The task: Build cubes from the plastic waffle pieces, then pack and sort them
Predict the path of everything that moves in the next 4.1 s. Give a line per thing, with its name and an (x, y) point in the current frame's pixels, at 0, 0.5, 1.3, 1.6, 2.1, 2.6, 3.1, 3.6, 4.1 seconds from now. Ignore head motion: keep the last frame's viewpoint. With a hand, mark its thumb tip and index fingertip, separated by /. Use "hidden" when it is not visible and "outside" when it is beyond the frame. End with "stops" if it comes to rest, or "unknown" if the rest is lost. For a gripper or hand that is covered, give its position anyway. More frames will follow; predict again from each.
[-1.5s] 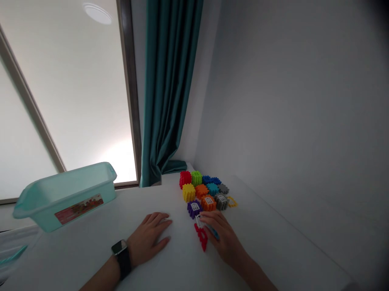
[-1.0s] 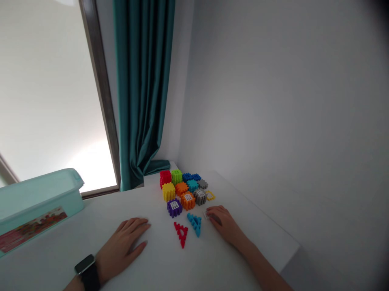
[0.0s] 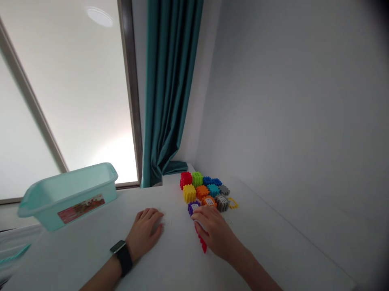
left hand: (159, 226)/(165, 219) (160, 229)/(165, 221) (159, 219)/(159, 222) (163, 226)/(164, 221) (163, 228)/(165, 214) (160, 224)/(162, 211) (160, 223)/(162, 212) (161, 224)/(164, 222) (164, 230)/(168, 216)
right hand: (197, 223)/(191, 222) (173, 227)/(167, 229) (169, 224)/(168, 228) (171, 217)/(172, 222) (171, 217)/(172, 224) (173, 224)/(167, 220) (173, 223)/(166, 225) (173, 218)/(170, 221) (172, 217)/(170, 218)

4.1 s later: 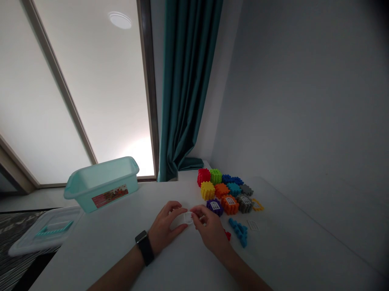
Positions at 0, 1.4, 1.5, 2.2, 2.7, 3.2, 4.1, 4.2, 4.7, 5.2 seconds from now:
small white window-shaped insert: (188, 217) (183, 220) (184, 220) (192, 214) (229, 230) (258, 228) (254, 224) stops
left hand: (184, 225)/(188, 211) (180, 213)/(179, 221) (181, 213)/(179, 221) (181, 219)/(184, 222) (202, 231)/(210, 231) (227, 243)/(234, 245) (223, 242)/(231, 245) (223, 242)/(231, 245) (215, 235)/(222, 237) (171, 228)/(178, 227)
right hand: (192, 213)/(189, 214) (189, 224)/(181, 220) (187, 225)/(181, 222) (195, 220)/(190, 216) (235, 239)/(230, 234) (264, 234)/(258, 231) (258, 229)/(251, 226) (259, 229)/(252, 226) (251, 237)/(243, 234) (199, 226)/(191, 225)

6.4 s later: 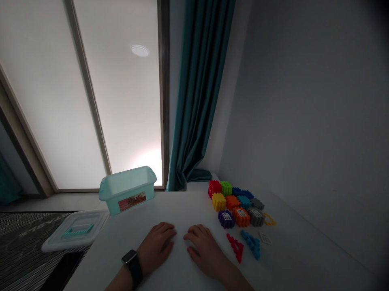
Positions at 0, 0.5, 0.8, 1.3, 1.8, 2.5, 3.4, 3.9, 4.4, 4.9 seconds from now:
mint green plastic bin: (128, 190) (128, 190) (128, 190) (128, 190) (128, 190) (130, 188) (170, 196) (168, 195) (165, 192) (164, 193)
stack of red waffle pieces: (215, 185) (215, 185) (215, 185) (215, 185) (215, 185) (215, 185) (215, 185) (214, 185) (207, 182) (200, 179)
left hand: (169, 245)/(179, 237) (169, 246)/(178, 237) (169, 245)/(178, 237) (169, 247)/(179, 238) (164, 237)/(171, 233) (111, 200)/(112, 196) (142, 212)/(142, 208) (144, 211)/(141, 197) stops
right hand: (191, 251)/(183, 244) (192, 252)/(183, 243) (192, 251)/(183, 242) (192, 252)/(183, 244) (192, 250)/(183, 244) (190, 248)/(182, 244) (200, 222)/(193, 211) (212, 184)/(212, 176) unknown

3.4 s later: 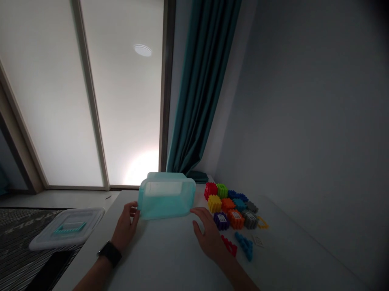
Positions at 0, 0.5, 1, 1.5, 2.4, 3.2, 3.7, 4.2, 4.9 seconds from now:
mint green plastic bin: (167, 196) (165, 195) (161, 192) (161, 193) (165, 195) (166, 195) (168, 200) (169, 199) (170, 204)
stack of red waffle pieces: (211, 188) (210, 187) (204, 184) (197, 181) (173, 202) stops
stack of yellow waffle pieces: (215, 201) (215, 201) (215, 201) (215, 201) (213, 200) (179, 196) (164, 203) hidden hidden
stack of purple waffle pieces: (221, 221) (221, 221) (221, 221) (221, 221) (221, 221) (221, 221) (221, 221) (219, 219) (211, 215)
left hand: (138, 211)/(138, 207) (140, 210)/(138, 197) (140, 208)/(137, 195) (140, 208)/(137, 196) (145, 211)/(142, 198) (145, 212)/(143, 199) (161, 225)/(157, 223) (163, 223)/(162, 218) (182, 181)/(178, 176)
right hand: (196, 223)/(189, 212) (209, 186)/(209, 178) unknown

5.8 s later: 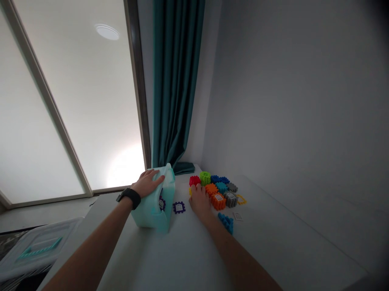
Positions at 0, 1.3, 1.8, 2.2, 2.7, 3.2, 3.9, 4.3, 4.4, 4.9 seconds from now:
short stack of yellow waffle pieces: (191, 193) (164, 210) (164, 210) (164, 210) hidden hidden hidden hidden hidden hidden
short stack of red waffle pieces: (194, 180) (191, 183) (189, 187) (182, 193) (180, 196) (174, 196) (164, 195) hidden hidden hidden
left hand: (163, 176)/(159, 172) (161, 178)/(164, 169) stops
right hand: (194, 197)/(191, 188) (191, 184)/(189, 181) (187, 185)/(186, 182) (181, 190)/(180, 187) (178, 203)/(183, 197) unknown

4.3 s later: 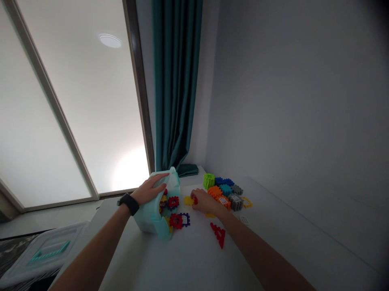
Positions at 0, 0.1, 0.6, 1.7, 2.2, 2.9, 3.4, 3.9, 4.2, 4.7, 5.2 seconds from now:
flat yellow waffle piece: (189, 200) (187, 194) (181, 199) (186, 206) (188, 191) hidden hidden hidden hidden hidden hidden
flat red waffle piece: hidden hidden hidden (180, 204) (180, 204) (183, 204) (182, 206) (185, 207) (188, 201) (153, 197) (153, 197)
red waffle piece with window grid: hidden hidden hidden (182, 224) (182, 224) (182, 224) (182, 224) (182, 224) (182, 224) (182, 224) (189, 220)
left hand: (166, 184)/(169, 174) (166, 184)/(169, 174) (165, 184)/(168, 173) (165, 183)/(168, 174) (167, 184)/(170, 174) (161, 182)/(164, 172) (160, 181)/(163, 171) (156, 180)/(159, 171) (157, 179)/(160, 171) (158, 181)/(161, 172) (149, 185)/(156, 179)
right hand: (193, 208)/(190, 201) (189, 199)/(187, 194) (178, 229)/(178, 215) (186, 208)/(181, 202) (188, 192)/(188, 194) (187, 212)/(179, 203) (188, 208)/(184, 202) (193, 218)/(187, 209) (196, 214)/(191, 205) (178, 200)/(175, 200) (192, 227)/(189, 221)

